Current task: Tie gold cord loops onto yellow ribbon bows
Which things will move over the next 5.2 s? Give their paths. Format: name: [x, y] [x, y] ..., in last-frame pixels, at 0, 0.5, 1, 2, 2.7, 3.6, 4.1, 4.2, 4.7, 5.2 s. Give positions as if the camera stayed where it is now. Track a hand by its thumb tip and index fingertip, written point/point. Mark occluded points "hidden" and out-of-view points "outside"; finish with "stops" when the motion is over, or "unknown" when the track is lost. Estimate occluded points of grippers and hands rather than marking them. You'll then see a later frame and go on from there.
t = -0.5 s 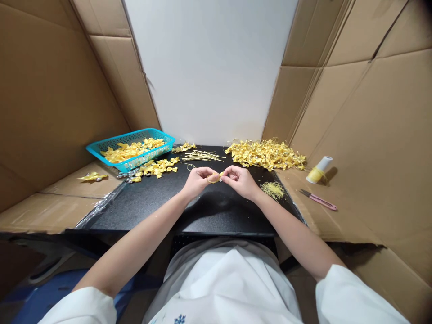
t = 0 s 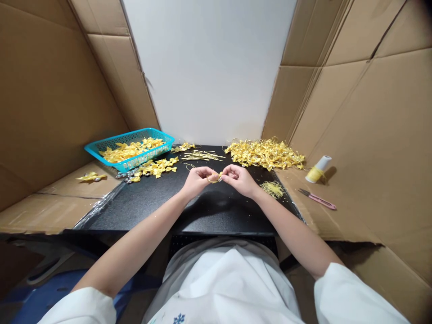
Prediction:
gold cord: [213, 181] [214, 183] [214, 179] [211, 169] [212, 177] [213, 181] stops
right hand: [220, 178]/[224, 178] [221, 178]/[224, 179] [220, 177]/[222, 178] [231, 187]/[229, 191] [227, 179]/[226, 182] stops

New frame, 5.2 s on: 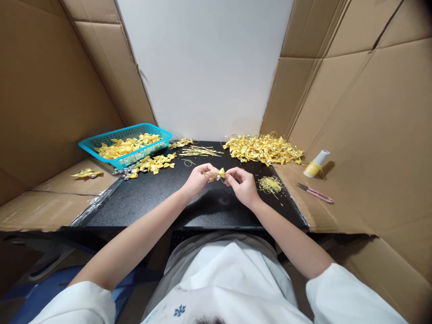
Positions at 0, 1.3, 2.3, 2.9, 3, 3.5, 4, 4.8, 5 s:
gold cord: [212, 176] [211, 169] [211, 166] [212, 164] [212, 163] [213, 166] [213, 168] [210, 168] [209, 168]

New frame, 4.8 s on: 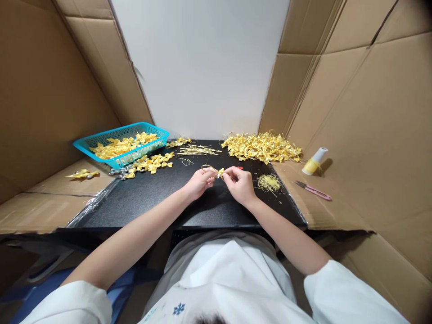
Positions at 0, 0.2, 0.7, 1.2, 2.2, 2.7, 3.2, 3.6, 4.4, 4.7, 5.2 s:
gold cord: [208, 167] [207, 167] [206, 166] [207, 167] [221, 180] [219, 179] [226, 169] [230, 171] [234, 178] [234, 176] [231, 185]
silver needle: hidden hidden hidden hidden hidden hidden [232, 164] [239, 169] hidden hidden hidden
right hand: [224, 174]/[224, 180] [223, 173]/[222, 179] [225, 173]/[224, 178] [228, 173]/[226, 179] [226, 170]/[225, 170] [222, 173]/[222, 174] [234, 164]/[230, 167] [243, 155]/[243, 156] [241, 158]/[247, 151] [246, 164]/[246, 156] [245, 173]/[238, 179]

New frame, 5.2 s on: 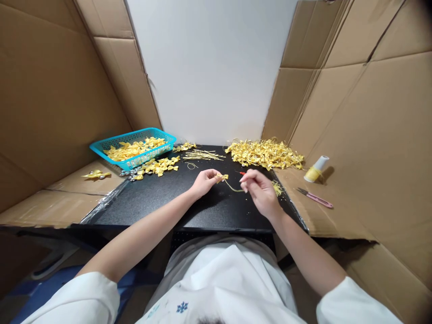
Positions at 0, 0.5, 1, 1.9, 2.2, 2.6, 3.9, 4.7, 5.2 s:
yellow ribbon bow: [225, 177] [223, 173] [216, 172] [220, 171] [220, 170] [220, 171] [222, 169] [218, 168] [217, 170]
gold cord: [234, 189] [217, 177] [214, 199] [215, 199] [215, 198] [215, 196] [216, 194] [215, 194] [216, 188]
left hand: [225, 176]/[221, 178] [223, 173]/[220, 176] [216, 173]/[218, 173] [222, 174]/[221, 175] [221, 172]/[220, 174] [222, 173]/[220, 174] [222, 172]/[220, 171] [218, 168]/[216, 170] [218, 169]/[215, 171]
right hand: [247, 178]/[241, 183] [208, 200]/[204, 208] [222, 175]/[224, 178] [223, 170]/[224, 174] [223, 171]/[223, 173] [222, 172]/[223, 175] [223, 169]/[222, 172] [223, 185]/[218, 184] [228, 223]/[217, 214]

